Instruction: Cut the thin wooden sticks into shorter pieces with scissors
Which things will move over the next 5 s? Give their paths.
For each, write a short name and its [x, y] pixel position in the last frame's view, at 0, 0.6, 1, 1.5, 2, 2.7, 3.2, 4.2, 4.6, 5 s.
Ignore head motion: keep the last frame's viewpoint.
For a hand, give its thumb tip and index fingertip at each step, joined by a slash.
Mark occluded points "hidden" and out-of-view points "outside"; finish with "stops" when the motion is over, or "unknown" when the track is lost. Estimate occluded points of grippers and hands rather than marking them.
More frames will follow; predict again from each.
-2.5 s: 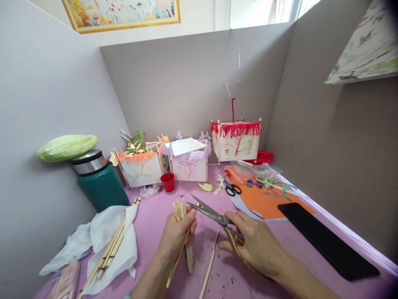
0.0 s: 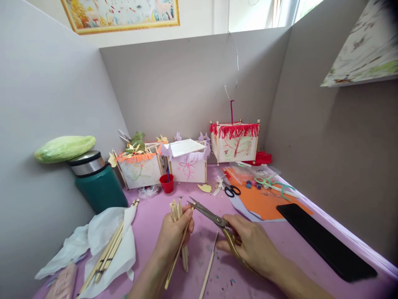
large gold-handled scissors: [223, 224] [223, 225] [224, 226] [226, 221] [225, 225] [224, 225] [224, 232] [248, 215] [240, 225] [233, 221]
bundle of thin wooden sticks: [181, 233] [181, 238] [181, 240] [183, 240] [181, 240] [182, 239] [182, 240] [185, 234] [195, 257] [187, 242]
single thin wooden stick: [178, 248] [179, 247] [176, 247] [178, 245] [175, 246] [176, 244] [176, 245] [213, 214] [207, 269] [188, 250]
left hand: [194, 207]/[192, 206] [192, 207]/[191, 207] [190, 209]/[192, 210] [191, 210]/[196, 208] [191, 211]/[193, 211] [191, 208]/[191, 211] [191, 208]/[195, 209] [190, 203]/[187, 206] [214, 231]/[220, 237] [201, 221]/[204, 208]
right hand: [218, 244]/[223, 230] [217, 244]/[223, 232] [218, 241]/[224, 232] [220, 235]/[226, 227] [220, 238]/[225, 230] [219, 238]/[225, 231] [218, 245]/[230, 247] [236, 215]/[233, 210] [237, 234]/[227, 227] [224, 228]/[227, 221]

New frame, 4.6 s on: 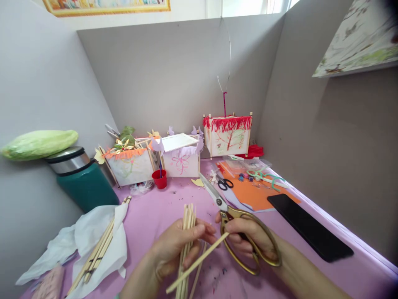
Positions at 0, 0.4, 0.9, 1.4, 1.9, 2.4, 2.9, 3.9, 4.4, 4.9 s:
large gold-handled scissors: [231, 218] [225, 213] [217, 216] [217, 218] [216, 218] [217, 219] [216, 218] [219, 222] [216, 218] [217, 219]
bundle of thin wooden sticks: [186, 251] [179, 236] [175, 233] [175, 232] [175, 233] [174, 234] [172, 230] stops
single thin wooden stick: [198, 262] [180, 245] [171, 240] [172, 240] [171, 240] [169, 238] stops
left hand: [205, 224]/[212, 230] [192, 215]/[196, 202] [185, 203]/[186, 204] [186, 204]/[186, 202] stops
right hand: [228, 226]/[219, 220] [216, 220]/[220, 214] [214, 229]/[216, 217] [216, 225]/[220, 224] [211, 232]/[216, 222] [213, 229]/[220, 229] [211, 233]/[214, 219] [215, 233]/[223, 236] [213, 233]/[215, 218] [215, 226]/[219, 225]

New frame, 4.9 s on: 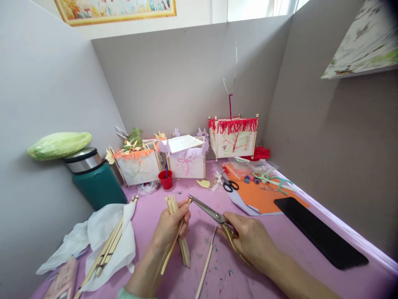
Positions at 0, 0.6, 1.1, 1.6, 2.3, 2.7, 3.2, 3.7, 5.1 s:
bundle of thin wooden sticks: [179, 229] [180, 230] [180, 230] [179, 230] [178, 229] [183, 229] [187, 233] [183, 231] [180, 233]
left hand: [191, 203]/[190, 201] [194, 205]/[193, 203] [193, 204]/[193, 200] [192, 204]/[192, 199] [191, 204]/[192, 200] [195, 212]/[193, 194] [196, 205]/[199, 201] [192, 202]/[193, 217] [193, 202]/[193, 208]

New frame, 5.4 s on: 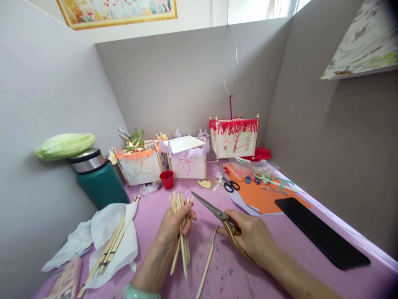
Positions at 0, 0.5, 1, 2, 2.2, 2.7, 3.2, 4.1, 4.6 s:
large gold-handled scissors: [224, 218] [223, 221] [229, 215] [248, 222] [239, 229] [227, 215] stops
bundle of thin wooden sticks: [182, 232] [181, 233] [180, 232] [174, 234] [175, 235] [178, 233] [176, 216] [183, 224] [187, 232]
split wooden stick with thin tip: [208, 263] [208, 263] [208, 263] [186, 229] [189, 225] [191, 214] [186, 209] [190, 220] [196, 232]
left hand: [194, 202]/[194, 212] [192, 201]/[194, 216] [194, 203]/[193, 215] [192, 213]/[193, 210] [196, 212]/[194, 213] [195, 206]/[197, 207] [189, 201]/[188, 200] [191, 199]/[192, 202] [198, 207]/[198, 211]
right hand: [221, 229]/[227, 226] [221, 230]/[226, 227] [225, 223]/[229, 222] [245, 241]/[250, 237] [239, 239]/[243, 234] [220, 224]/[220, 216] [218, 223]/[218, 214] stops

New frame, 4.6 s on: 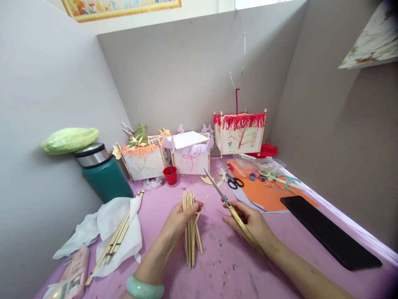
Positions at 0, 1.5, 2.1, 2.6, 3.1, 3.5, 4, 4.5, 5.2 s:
large gold-handled scissors: [232, 210] [226, 213] [226, 212] [225, 212] [226, 213] [225, 212] [225, 213] stops
split wooden stick with thin tip: [198, 228] [218, 261] stops
left hand: [201, 203]/[201, 206] [200, 205]/[195, 201] [201, 201]/[198, 207] [198, 200]/[194, 199] [198, 202]/[193, 202] [196, 202]/[193, 197] [197, 203]/[194, 200] stops
right hand: [223, 219]/[223, 208] [228, 220]/[224, 217] [227, 221]/[225, 217] [227, 226]/[225, 207] [227, 221]/[225, 207] [223, 224]/[226, 213] [224, 226]/[225, 210] [222, 226]/[225, 215] [225, 227]/[226, 215]

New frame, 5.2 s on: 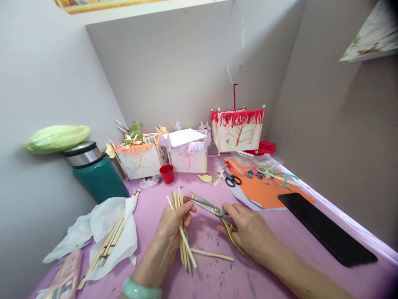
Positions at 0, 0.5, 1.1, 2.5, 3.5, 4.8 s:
left hand: [194, 202]/[189, 201] [192, 201]/[189, 195] [194, 202]/[190, 202] [194, 202]/[189, 203] [191, 201]/[187, 198] [196, 201]/[201, 208]
right hand: [223, 226]/[224, 214] [220, 223]/[222, 210] [222, 224]/[221, 214] [227, 221]/[224, 220] [224, 222]/[223, 214] [228, 214]/[227, 216]

